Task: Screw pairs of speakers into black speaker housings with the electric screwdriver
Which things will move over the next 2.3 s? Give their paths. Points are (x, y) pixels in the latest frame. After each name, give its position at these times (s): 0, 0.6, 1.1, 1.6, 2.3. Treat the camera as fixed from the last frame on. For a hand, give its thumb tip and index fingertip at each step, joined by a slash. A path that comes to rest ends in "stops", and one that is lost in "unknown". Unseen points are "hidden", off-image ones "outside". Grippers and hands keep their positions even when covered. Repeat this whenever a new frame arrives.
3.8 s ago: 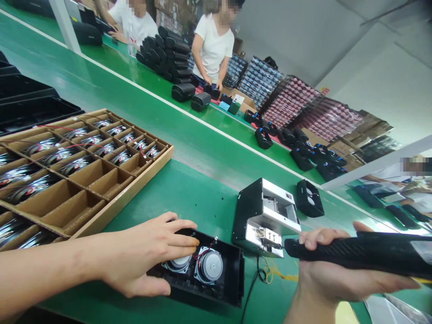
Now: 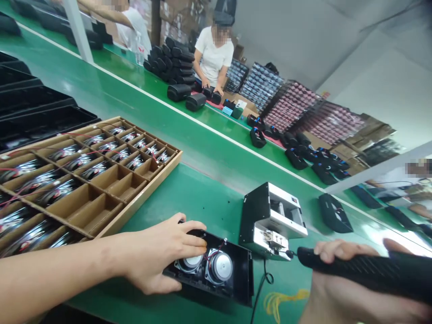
black electric screwdriver: (371, 269) (375, 252) (377, 253) (373, 267) (236, 255)
left hand: (177, 291)/(209, 258) (174, 293)/(210, 257) (171, 291)/(210, 256) (167, 294)/(206, 256) (171, 293)/(202, 253)
right hand: outside/(374, 243) outside/(345, 225) outside/(344, 227) outside/(349, 234) (255, 244)/(233, 227)

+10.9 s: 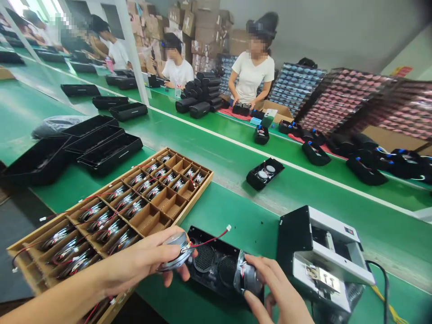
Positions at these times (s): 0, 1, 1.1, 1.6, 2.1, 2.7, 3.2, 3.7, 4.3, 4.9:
round silver speaker with wire: (175, 251) (188, 239) (189, 239) (184, 237) (201, 255) (206, 257) (207, 257) (206, 257) hidden hidden
round silver speaker with wire: (248, 276) (228, 258) (227, 258) (224, 252) (229, 256) (236, 261) (236, 260) (236, 262) (261, 283) (261, 283)
left hand: (184, 250)/(192, 251) (186, 245)/(191, 227) (186, 245)/(191, 227) (178, 240)/(186, 222) (190, 265)/(205, 247) (204, 267)/(203, 258) (207, 269)/(207, 256) (205, 272)/(206, 257) (217, 306)/(243, 278) (211, 286)/(240, 272)
right hand: (247, 291)/(243, 262) (233, 276)/(232, 257) (232, 276)/(232, 257) (223, 262)/(218, 257) (229, 268)/(223, 272) (234, 283)/(227, 271) (233, 284)/(226, 271) (230, 286)/(226, 270) (344, 285)/(353, 296) unknown

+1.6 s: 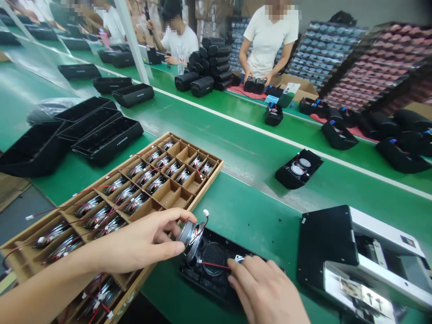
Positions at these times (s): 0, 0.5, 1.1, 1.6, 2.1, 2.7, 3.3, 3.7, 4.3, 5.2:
round silver speaker with wire: (190, 240) (211, 263) (216, 259) (217, 259) (215, 259) hidden hidden hidden hidden hidden
round silver speaker with wire: (241, 267) (242, 271) (244, 274) (245, 274) (244, 274) (264, 292) stops
left hand: (183, 246)/(193, 221) (197, 275)/(215, 254) (214, 270)/(212, 259) (217, 273)/(217, 257) (214, 275)/(216, 258) (230, 321)/(262, 292) (222, 293)/(256, 280) (221, 281)/(261, 283) (234, 296)/(271, 294) (231, 302)/(267, 292)
right hand: (237, 270)/(230, 263) (244, 278)/(237, 282) (250, 295)/(241, 281) (249, 295)/(240, 281) (245, 300)/(240, 280) (379, 296)/(388, 307) unknown

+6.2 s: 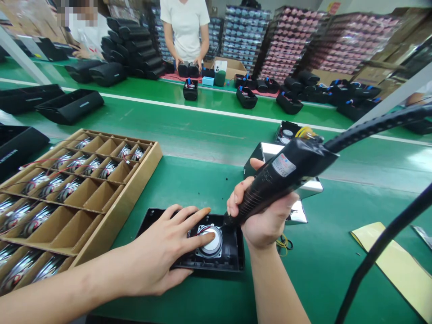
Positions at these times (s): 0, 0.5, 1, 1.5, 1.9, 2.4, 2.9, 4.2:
black electric screwdriver: (273, 183) (276, 182) (287, 184) (284, 187) (257, 192) (252, 193) outside (271, 192)
left hand: (184, 264)/(214, 239) (183, 263)/(214, 239) (187, 262)/(214, 237) (186, 263)/(213, 239) (186, 265)/(215, 239) (187, 267)/(216, 238) (175, 262)/(207, 241) (176, 273)/(209, 247)
right hand: (299, 191)/(254, 155) (301, 191)/(254, 157) (316, 195)/(262, 168) (307, 201)/(254, 173) (273, 210)/(230, 180) (271, 213)/(226, 182) unknown

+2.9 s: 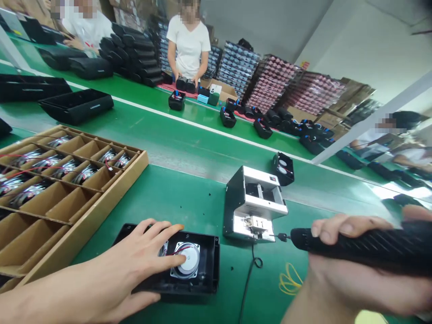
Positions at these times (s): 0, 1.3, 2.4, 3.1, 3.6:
black electric screwdriver: (371, 246) (246, 215) (212, 206) (201, 208) (200, 207)
left hand: (147, 282)/(185, 259) (147, 295)/(186, 264) (152, 296)/(187, 261) stops
right hand: outside/(388, 197) (277, 203)/(259, 175) (236, 209)/(206, 180) (220, 226)/(186, 194) (217, 221)/(183, 198)

